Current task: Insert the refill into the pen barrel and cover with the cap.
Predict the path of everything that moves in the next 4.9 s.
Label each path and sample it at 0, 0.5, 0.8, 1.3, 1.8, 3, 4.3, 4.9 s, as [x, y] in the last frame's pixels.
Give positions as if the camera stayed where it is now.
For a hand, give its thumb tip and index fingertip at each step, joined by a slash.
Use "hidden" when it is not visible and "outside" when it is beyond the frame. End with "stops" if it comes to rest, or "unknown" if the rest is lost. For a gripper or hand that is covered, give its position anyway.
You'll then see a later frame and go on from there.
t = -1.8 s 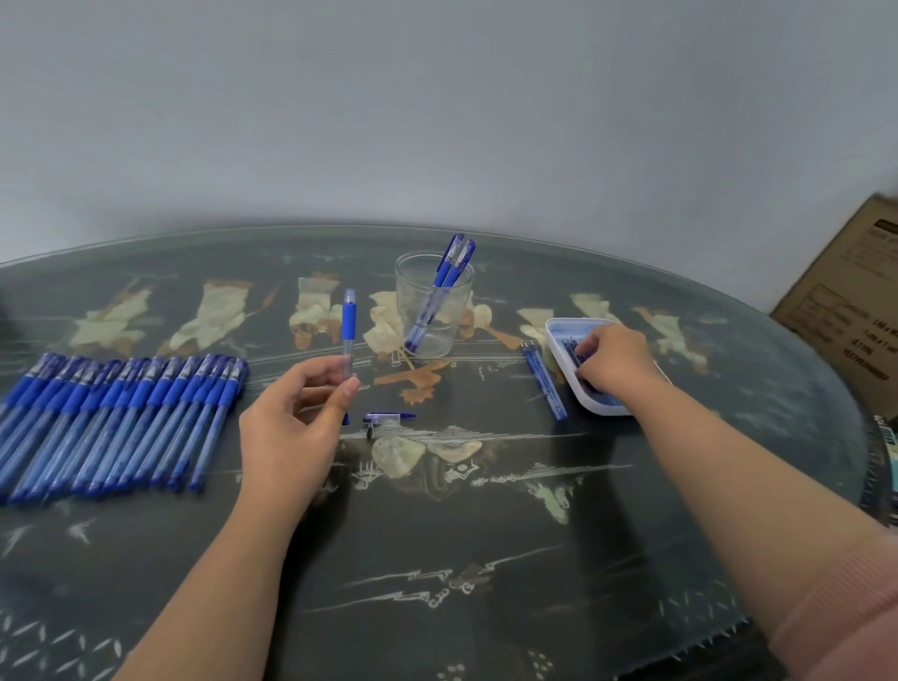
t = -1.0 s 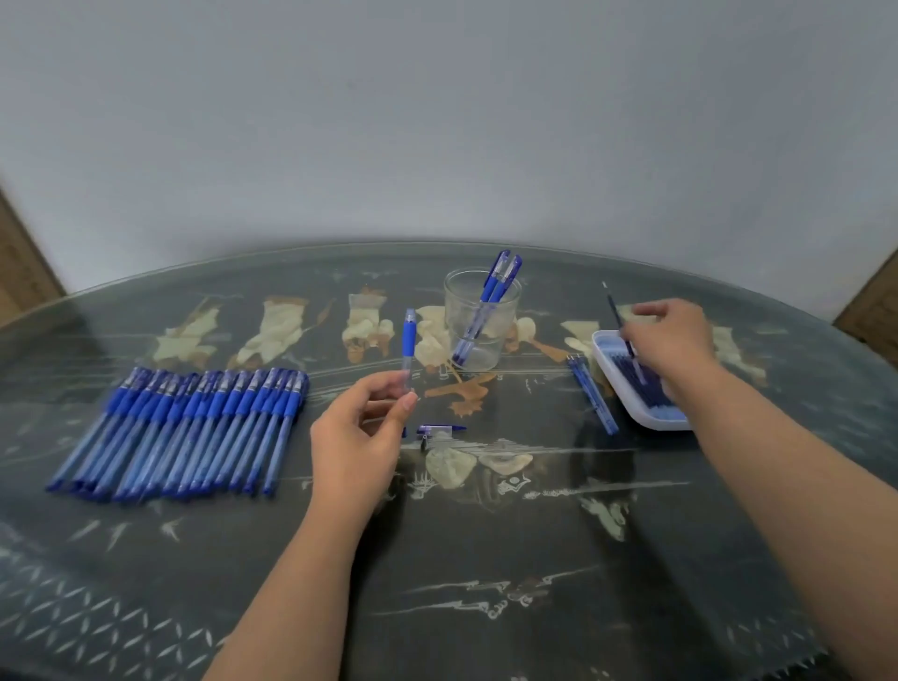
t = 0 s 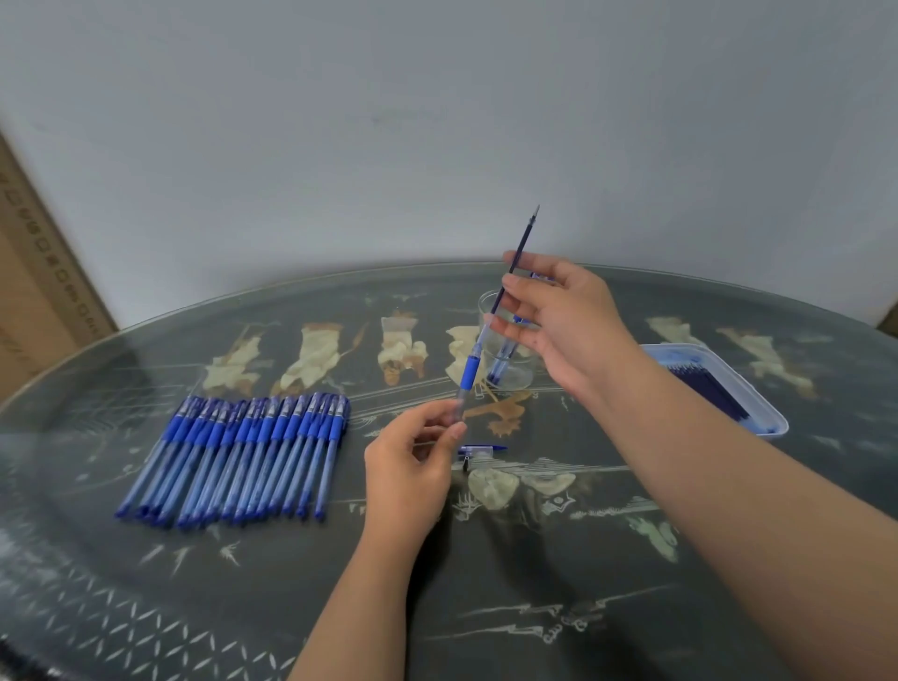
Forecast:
clear pen barrel with blue grip: [462, 400] [463, 402] [458, 404] [450, 405] [443, 409] [473, 428] stops
dark blue ink refill: [512, 268] [511, 273] [483, 289] [455, 352] [444, 398] hidden hidden hidden
small silver pen tip cone: [466, 465] [466, 465] [466, 465] [466, 465] [464, 463] [526, 367] [507, 372] [515, 369]
left hand: [458, 434]/[462, 407] [462, 434]/[464, 408] [459, 430]/[461, 407] [451, 428]/[454, 405] [444, 433]/[449, 413] [463, 444]/[483, 417] [460, 445]/[474, 419] [456, 443]/[472, 419]
right hand: [502, 289]/[500, 266] [504, 292]/[502, 271] [477, 320]/[472, 300] [454, 360]/[446, 347] [460, 470]/[461, 459] [531, 368]/[525, 354] [506, 374]/[510, 356] [506, 379]/[512, 390]

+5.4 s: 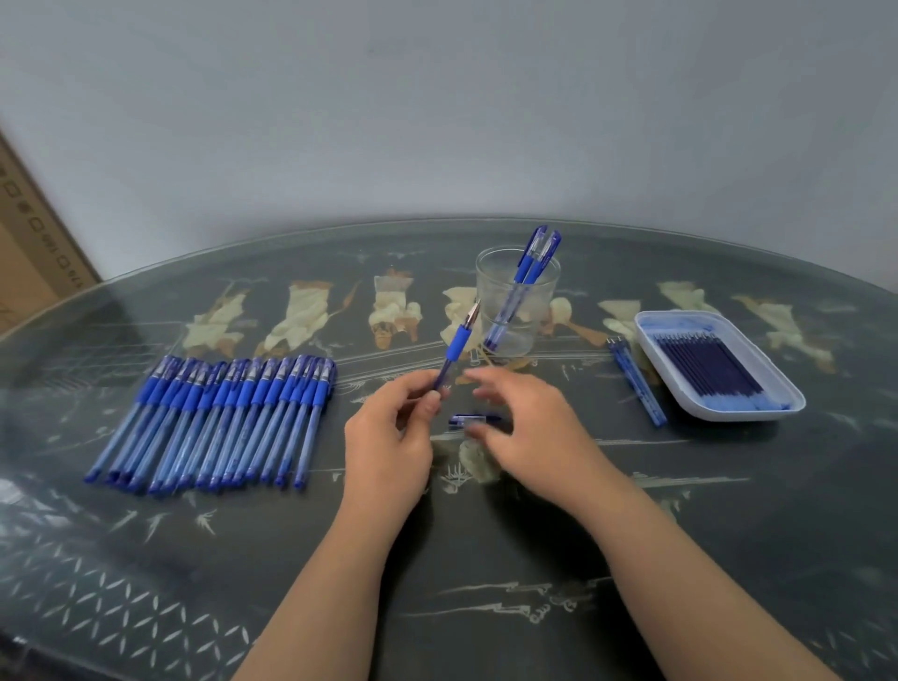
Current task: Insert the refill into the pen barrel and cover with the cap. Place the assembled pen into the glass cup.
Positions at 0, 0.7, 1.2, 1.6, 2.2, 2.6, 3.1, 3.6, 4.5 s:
clear pen barrel with blue grip: [441, 378] [475, 393] [477, 399] [475, 401] [473, 399] [582, 230] [531, 296] stops
clear pen cap with blue clip: [473, 420] [555, 303] [521, 337] [516, 337] [510, 338] [649, 178] [560, 249] stops
small silver pen tip cone: [473, 312] [511, 338] hidden hidden hidden hidden hidden hidden hidden
left hand: [428, 404]/[444, 378] [464, 426]/[477, 398] [470, 429]/[483, 402] [465, 430]/[481, 400] [464, 429]/[475, 405] [418, 381]/[422, 364] [413, 389]/[417, 365] [368, 369]/[372, 348] [208, 378]/[218, 367]
right hand: [468, 427]/[461, 376] [557, 320]/[556, 283] [527, 343]/[513, 314] [521, 346]/[511, 315] [514, 347]/[504, 317] [649, 192]/[651, 157] [568, 244]/[556, 230] [582, 265]/[597, 230] [303, 407]/[316, 384]

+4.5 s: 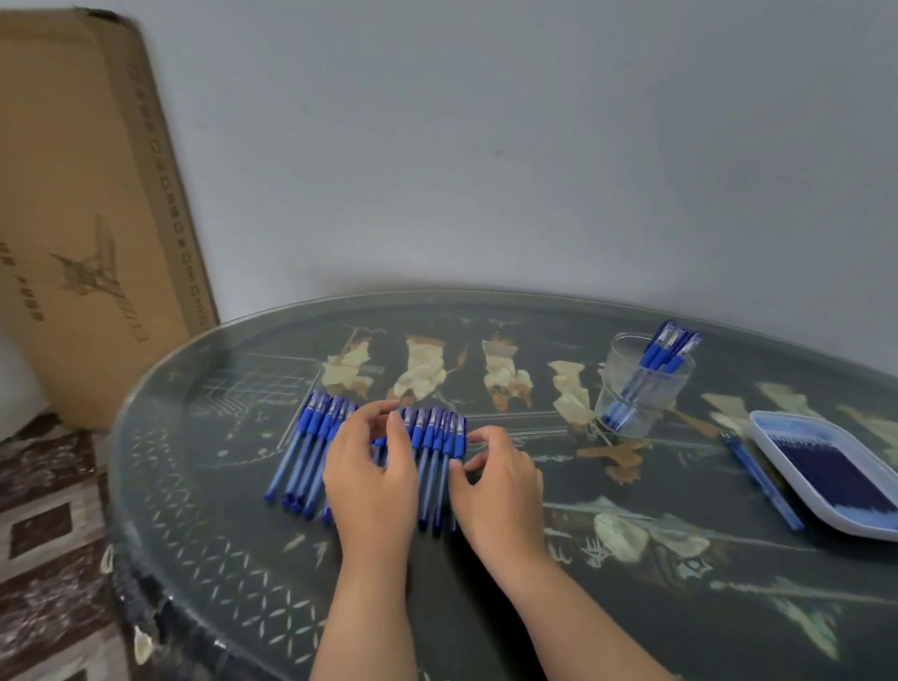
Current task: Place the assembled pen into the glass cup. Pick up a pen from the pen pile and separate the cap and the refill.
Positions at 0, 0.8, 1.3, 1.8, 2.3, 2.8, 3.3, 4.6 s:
clear pen barrel with blue grip: [457, 468] [574, 462] [699, 514] [697, 521] [747, 519] [722, 520] [706, 522] [702, 519]
clear pen cap with blue clip: [460, 427] [539, 419] [629, 490] [612, 502] [583, 480] [595, 494] hidden hidden
small silver pen tip cone: hidden hidden hidden hidden [673, 490] [648, 497] [629, 503] [626, 498]
left hand: [392, 419]/[400, 411] [429, 426]/[433, 412] [653, 524]/[659, 482] [627, 522]/[635, 502] [590, 477]/[605, 500] [604, 512]/[609, 489] [618, 505]/[624, 502] [629, 509]/[635, 503]
right hand: [451, 457]/[465, 437] [579, 469]/[573, 437] [708, 523]/[674, 499] [678, 529]/[661, 502] [711, 517]/[699, 515] [693, 523]/[674, 505] [675, 522]/[655, 507] [678, 519]/[655, 500]

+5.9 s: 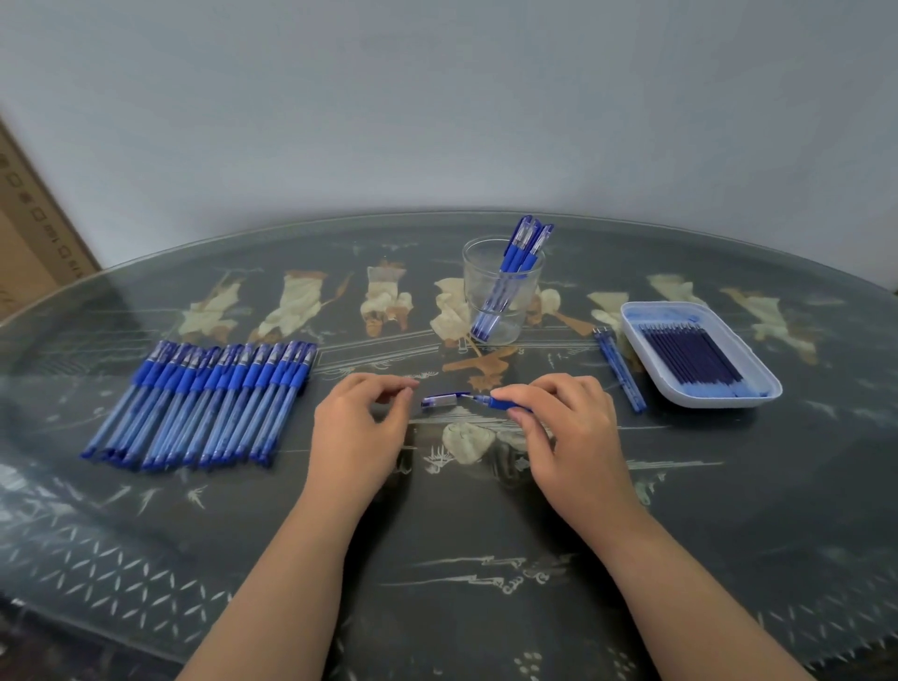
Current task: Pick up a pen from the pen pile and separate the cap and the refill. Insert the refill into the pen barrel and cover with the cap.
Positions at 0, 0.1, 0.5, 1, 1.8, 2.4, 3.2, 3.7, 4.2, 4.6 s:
clear pen barrel with blue grip: [533, 410] [533, 410] [535, 410] [500, 405] [478, 410] [403, 355] [412, 358] [411, 358] [407, 358] [400, 354]
small silver pen tip cone: [413, 389] [419, 402] hidden hidden hidden hidden hidden hidden [418, 412] [418, 412]
pale blue ink refill: [473, 397] [473, 397] [475, 394] [504, 379] [539, 366] [614, 310] [610, 375] [615, 373] [608, 372] [608, 372]
left hand: [410, 393]/[421, 387] [417, 398]/[425, 396] [426, 406]/[420, 382] [512, 447]/[490, 407] [488, 434]/[488, 403] [420, 381]/[408, 355] [425, 385]/[415, 361] [424, 386]/[416, 361] [421, 384]/[409, 360] [414, 384]/[402, 357]
right hand: [523, 414]/[499, 396] [523, 412]/[499, 396] [521, 413]/[500, 392] [503, 386]/[509, 343] [549, 370]/[563, 341] [614, 304]/[611, 279] [592, 353]/[588, 319] [606, 348]/[595, 317] [678, 322]/[679, 302] [674, 372]/[664, 374]

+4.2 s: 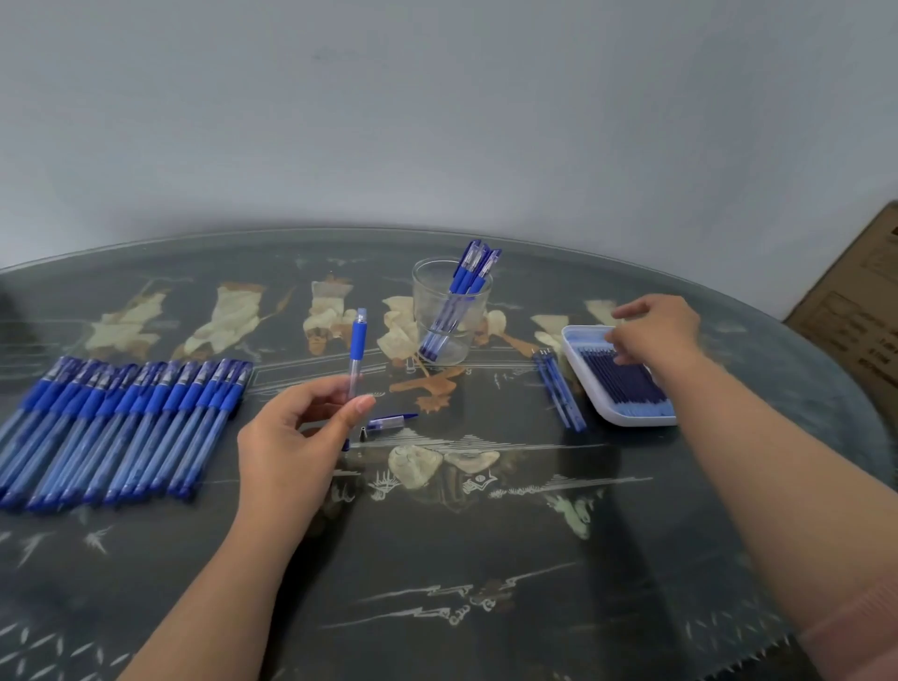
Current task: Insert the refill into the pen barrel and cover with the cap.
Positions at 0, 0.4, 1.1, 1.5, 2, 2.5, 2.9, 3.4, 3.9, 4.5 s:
clear pen barrel with blue grip: [354, 379] [346, 375] [374, 393] [389, 409] [391, 409] [369, 401] [313, 371] [351, 397] [362, 402] [364, 404]
small silver pen tip cone: [363, 435] [363, 435] hidden hidden hidden hidden [361, 442] [436, 332] [440, 344] [423, 364]
dark blue ink refill: hidden hidden [530, 305] [514, 318] [513, 313] [382, 384] [314, 359] hidden hidden hidden
left hand: [368, 407]/[356, 381] [360, 407]/[348, 378] [378, 422]/[378, 385] [389, 429]/[398, 392] [388, 430]/[401, 393] [372, 420]/[377, 383] [318, 389]/[316, 360] [348, 406]/[369, 378] [356, 414]/[380, 384] [360, 414]/[381, 389]
right hand: [613, 346]/[613, 327] [609, 392]/[600, 393] [519, 324]/[519, 301] [501, 330]/[506, 308] [498, 335]/[501, 311] [424, 386]/[415, 356] [362, 447]/[359, 424] [437, 341]/[439, 326] [449, 354]/[445, 340] [408, 375]/[425, 350]

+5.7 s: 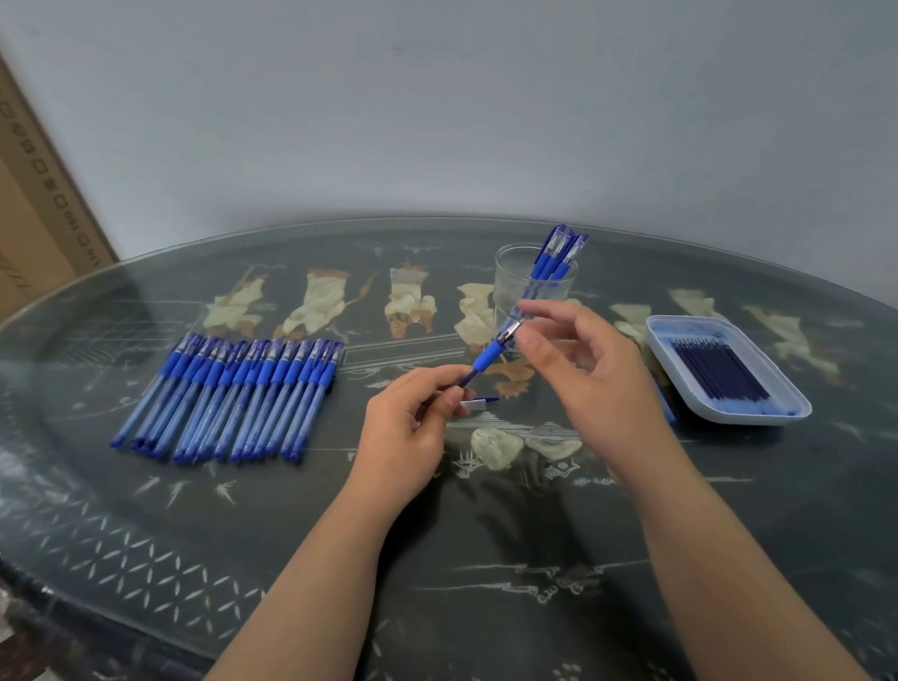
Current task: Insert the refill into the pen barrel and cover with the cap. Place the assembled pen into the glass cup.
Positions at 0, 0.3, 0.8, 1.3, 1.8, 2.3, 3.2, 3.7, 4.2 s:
clear pen barrel with blue grip: [462, 383] [466, 389] [436, 369] [462, 384] [468, 391] [469, 391] [614, 216] [543, 293] [546, 297]
clear pen cap with blue clip: [477, 403] [477, 403] [477, 403] [575, 301] [539, 324] [526, 337] [680, 162] [574, 248] [576, 253]
small silver pen tip cone: [512, 329] [516, 333] [472, 308] [512, 333] [522, 341] hidden hidden hidden hidden
left hand: [447, 395]/[472, 374] [450, 402]/[473, 382] [427, 385]/[443, 360] [448, 400]/[471, 379] [457, 404]/[480, 381] [454, 406]/[478, 385] [411, 363]/[416, 340] [415, 367]/[422, 345] [372, 356]/[383, 332]
right hand: [513, 338]/[511, 322] [518, 338]/[509, 322] [493, 371]/[495, 330] [575, 317]/[585, 290] [540, 331]/[545, 304] [524, 345]/[532, 325] [679, 173]/[702, 145] [574, 256]/[580, 240] [585, 288]/[599, 264]

